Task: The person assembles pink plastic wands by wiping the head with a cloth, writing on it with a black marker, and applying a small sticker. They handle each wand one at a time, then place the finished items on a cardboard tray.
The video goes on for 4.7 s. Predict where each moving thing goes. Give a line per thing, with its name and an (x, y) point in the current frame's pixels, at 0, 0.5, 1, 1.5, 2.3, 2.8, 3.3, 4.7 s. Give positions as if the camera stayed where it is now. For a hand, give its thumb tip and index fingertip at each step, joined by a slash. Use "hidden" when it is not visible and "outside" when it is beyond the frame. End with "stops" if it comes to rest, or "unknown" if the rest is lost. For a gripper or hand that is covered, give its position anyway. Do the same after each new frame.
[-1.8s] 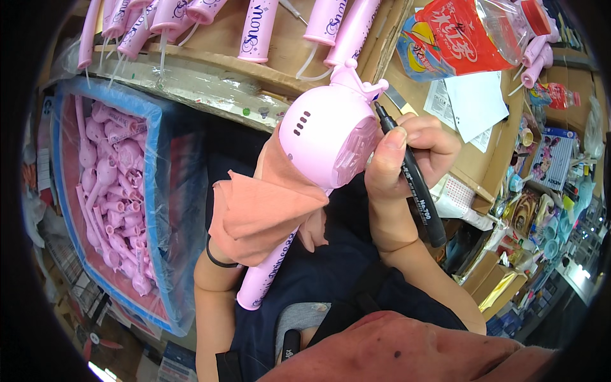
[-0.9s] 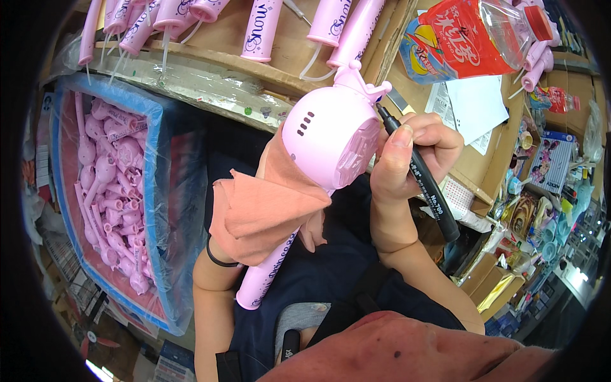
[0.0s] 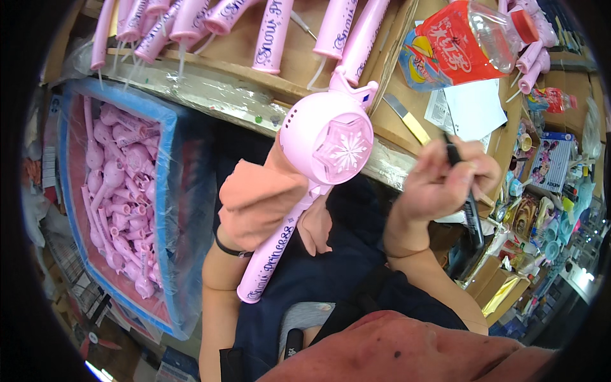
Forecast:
pink snowflake wand: (310, 191) (268, 201) (163, 89) outside hidden hidden hidden hidden
pink snowflake wand: hidden hidden hidden hidden (89, 175) (191, 282) (205, 230) (219, 217)
salmon-colored cloth: (263, 199) (231, 203) (142, 203) (134, 273) (132, 276) (118, 289) (144, 256) (147, 238)
black marker: (464, 189) (459, 149) (461, 167) stops
left hand: (285, 198)/(289, 180) (228, 178)/(297, 157) (108, 196)/(107, 179) (123, 283)/(113, 261) (128, 291)/(116, 266) (121, 312)/(117, 281) (149, 235)/(129, 239) (153, 205)/(140, 210)
right hand: (458, 168)/(474, 162) (471, 160)/(474, 152) (237, 206)/(233, 129) unknown

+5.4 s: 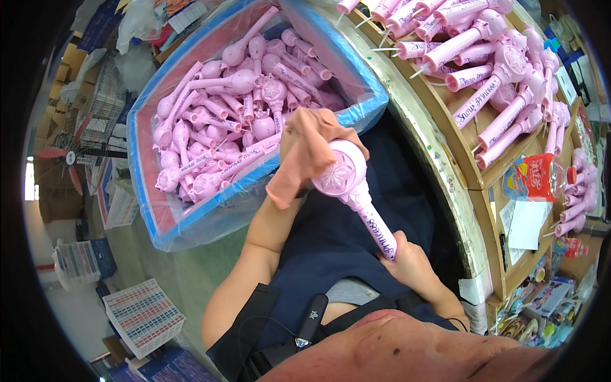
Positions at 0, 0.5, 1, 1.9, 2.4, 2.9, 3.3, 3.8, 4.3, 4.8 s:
pink snowflake wand: (358, 199) (369, 200) (355, 162) (417, 128) (432, 132) (409, 177) (406, 205) (436, 191) (447, 183) (448, 187)
salmon-colored cloth: (305, 148) (312, 140) (362, 191) (361, 204) (361, 219) (352, 168) (363, 182) (392, 210) (396, 202) (402, 204)
black marker: (506, 250) (506, 250) (506, 250) (506, 250) (506, 250) (506, 250) (506, 250) (506, 250) (525, 262) (455, 269)
left hand: (319, 128)/(333, 121) (347, 153)/(348, 123) (373, 164)/(366, 136) (389, 208)/(396, 198) (394, 210)/(392, 205) (389, 157)/(394, 141) (407, 188)/(408, 148) (414, 199)/(432, 218) (427, 186)/(441, 198) (431, 193)/(436, 192)
right hand: (380, 255)/(394, 244) (382, 255)/(392, 244) (364, 248)/(359, 234) (426, 94)/(455, 70) (471, 118)/(423, 96) (432, 158)/(406, 153) (395, 221)/(416, 181) (478, 221)/(483, 209) (520, 258)/(525, 257) (435, 255)/(455, 253)

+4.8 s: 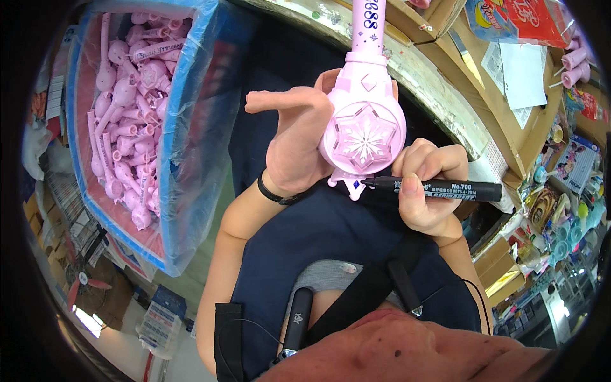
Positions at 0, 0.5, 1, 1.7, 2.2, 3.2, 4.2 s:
pink snowflake wand: (367, 62) (369, 61) (372, 61) (372, 61) (372, 59) outside hidden
salmon-colored cloth: (298, 129) (302, 129) (303, 129) (304, 129) (304, 128) (204, 138) (124, 219)
black marker: (434, 188) (433, 192) (433, 192) (433, 191) (454, 186) hidden hidden
left hand: (323, 95)/(359, 74) (325, 91)/(351, 77) (330, 96)/(350, 78) (327, 97)/(350, 77) (322, 92)/(355, 79) (178, 141)/(172, 100) (112, 209)/(109, 196)

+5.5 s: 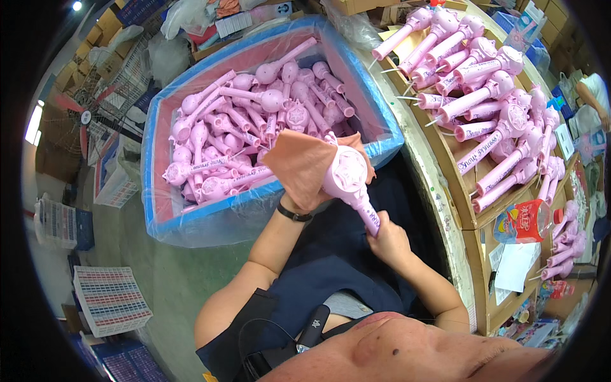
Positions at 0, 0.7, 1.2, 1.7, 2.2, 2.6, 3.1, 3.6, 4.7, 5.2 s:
pink snowflake wand: (358, 196) (355, 190) (356, 184) (365, 227) (371, 226) (379, 230) (389, 224) (372, 183) (453, 172) (441, 184)
salmon-colored cloth: (301, 164) (312, 169) (370, 194) (320, 162) (333, 164) (323, 157) (336, 174) (366, 201) (373, 224) (365, 210)
left hand: (340, 160)/(351, 152) (336, 137)/(353, 144) (332, 143)/(363, 138) (339, 159)/(354, 150) (360, 173)/(361, 172) (354, 155)/(369, 153) (379, 192)/(382, 169) (382, 195)/(378, 170) (392, 219)/(392, 211) (393, 214)/(389, 199)
right hand: (367, 232)/(376, 221) (355, 228)/(370, 219) (337, 242)/(342, 222) (376, 268)/(386, 257) (384, 269)/(393, 256) (385, 269)/(395, 254) (399, 263)/(409, 244) (362, 238)/(370, 221) (506, 159)/(485, 130) (450, 161)/(449, 163)

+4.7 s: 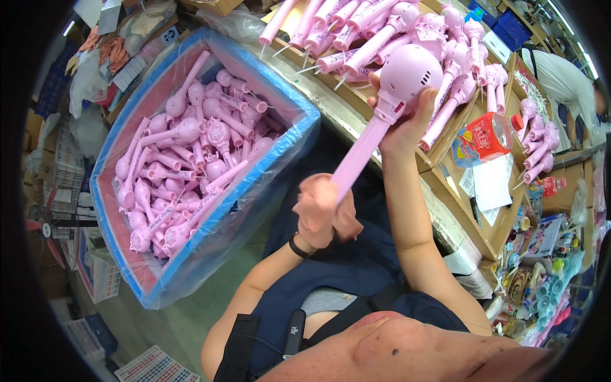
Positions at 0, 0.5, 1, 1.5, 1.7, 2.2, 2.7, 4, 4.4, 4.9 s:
pink snowflake wand: (380, 124) (374, 141) (380, 163) (368, 205) (397, 204) (383, 164) (393, 154) (386, 152) stops
salmon-colored cloth: (325, 208) (311, 198) (322, 198) (317, 172) (328, 200) (332, 198) (341, 193) (331, 193) (331, 194) (328, 197)
black marker: (475, 212) (475, 212) (475, 212) (475, 212) (475, 212) (476, 208) (438, 227) (415, 233) stops
left hand: (341, 195)/(337, 187) (340, 190)/(330, 176) (343, 185)/(352, 176) (357, 190)/(346, 158) (348, 190)/(369, 191) (344, 181)/(364, 178) (348, 171)/(377, 166) (353, 177)/(365, 166) (357, 181)/(367, 167) (370, 199)/(345, 162)
right hand: (432, 88)/(399, 68) (372, 116)/(373, 117) (359, 173)/(362, 161) (371, 215)/(372, 192) (394, 196)/(394, 189) (474, 212)/(482, 211) (443, 223)/(440, 218) (396, 229)/(412, 223) stops

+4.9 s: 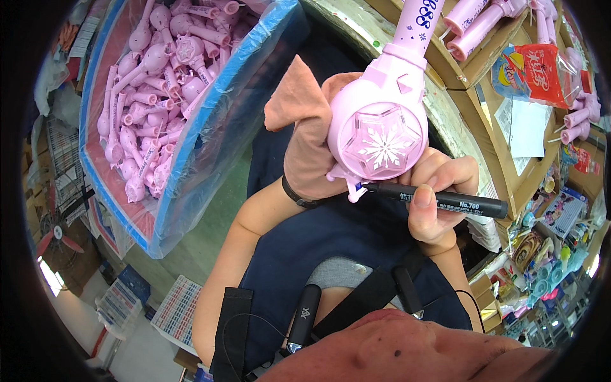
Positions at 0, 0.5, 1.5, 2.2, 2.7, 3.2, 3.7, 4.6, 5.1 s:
pink snowflake wand: (403, 57) (375, 49) (378, 50) (380, 51) (376, 50) (393, 90) (317, 78) (379, 144) (404, 139)
salmon-colored cloth: (307, 124) (295, 136) (306, 144) (308, 146) (297, 135) (285, 130) (256, 135) (347, 121) (373, 109)
black marker: (436, 198) (436, 196) (432, 204) (434, 203) (508, 206) (515, 188) (518, 177) (518, 177) hidden
small knife with pale yellow handle: (484, 107) (484, 107) (484, 107) (484, 107) (484, 107) (484, 107) (484, 107) (486, 115) (483, 93)
left hand: (373, 130)/(335, 67) (361, 138)/(339, 71) (365, 158)/(340, 71) (366, 156)/(337, 76) (361, 147)/(340, 75) (324, 148)/(346, 99) (236, 86)/(309, 63) (393, 113)/(405, 118) (423, 106)/(424, 114)
right hand: (410, 192)/(435, 182) (398, 190)/(426, 177) (381, 179)/(408, 177) (383, 179)/(411, 175) (500, 197)/(502, 191) (516, 163)/(528, 148) (343, 150)/(368, 115) (487, 121)/(490, 113) (488, 119)/(486, 99)

